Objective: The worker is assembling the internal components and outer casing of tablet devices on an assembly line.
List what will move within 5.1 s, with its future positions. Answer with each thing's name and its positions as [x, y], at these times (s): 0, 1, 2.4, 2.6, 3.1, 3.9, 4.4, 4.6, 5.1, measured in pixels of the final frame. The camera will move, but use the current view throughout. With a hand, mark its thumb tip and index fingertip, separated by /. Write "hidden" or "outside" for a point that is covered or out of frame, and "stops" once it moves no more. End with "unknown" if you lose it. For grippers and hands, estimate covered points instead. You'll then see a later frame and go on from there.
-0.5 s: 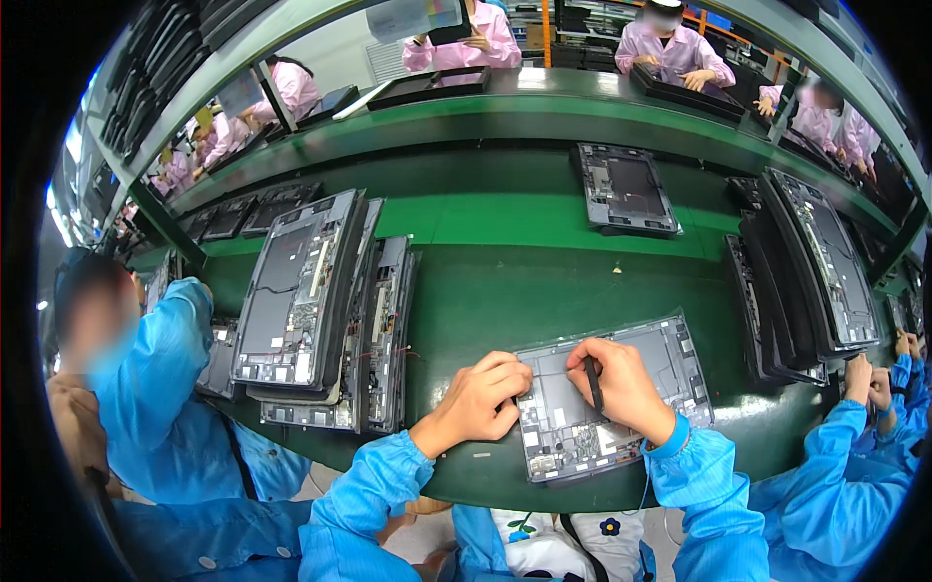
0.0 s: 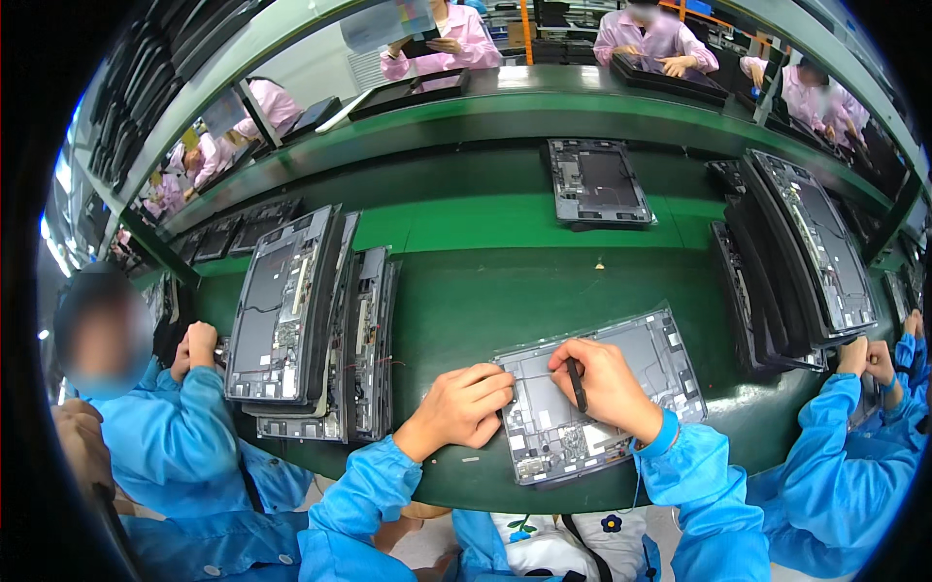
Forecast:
black pen-shaped pry tool: [577, 384] [578, 386] [564, 350] [560, 358] [569, 383] [567, 348] [555, 362] [536, 412] [559, 437]
left hand: [491, 410]/[504, 397] [494, 412]/[508, 392] [497, 403]/[511, 392] [489, 401]/[510, 388] [506, 395]/[514, 385] stops
right hand: [558, 375]/[559, 366] [560, 379]/[561, 370] [539, 372]/[540, 366] [535, 373]/[536, 366] [540, 388]/[540, 381] [532, 366]/[531, 359] [533, 374]/[535, 369] [527, 394]/[528, 390] [540, 420]/[539, 414]

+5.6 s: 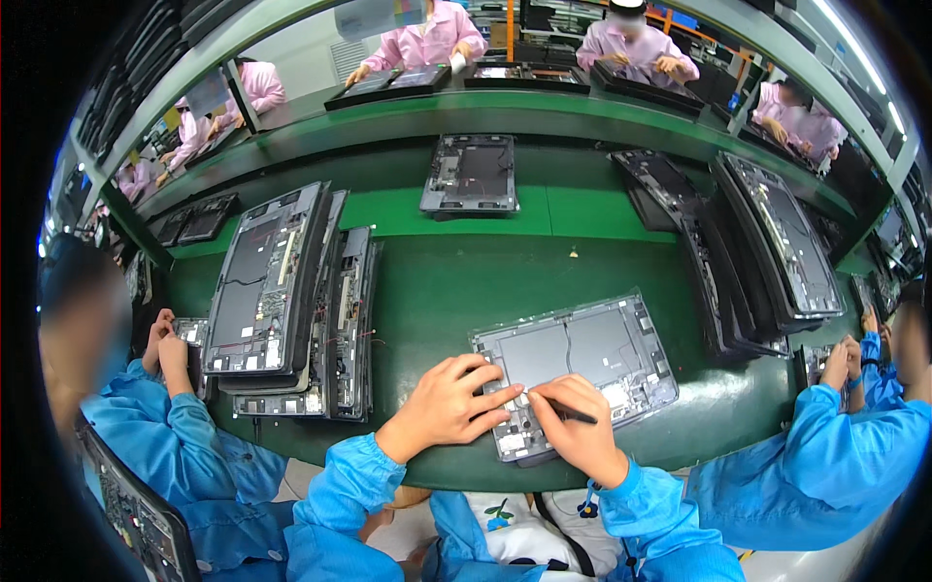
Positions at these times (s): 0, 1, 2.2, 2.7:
open gray tablet chassis with circuit board: [574, 375] [574, 375] [577, 374] [550, 240]
black pen-shaped pry tool: [568, 412] [559, 431] [597, 423] hidden
left hand: [503, 417]/[522, 391] [505, 417]/[524, 389] [534, 347]/[515, 306] [515, 243]/[499, 232]
right hand: [534, 398]/[535, 393] [531, 416]/[530, 411] [564, 404]/[566, 403] [613, 305]/[614, 293]

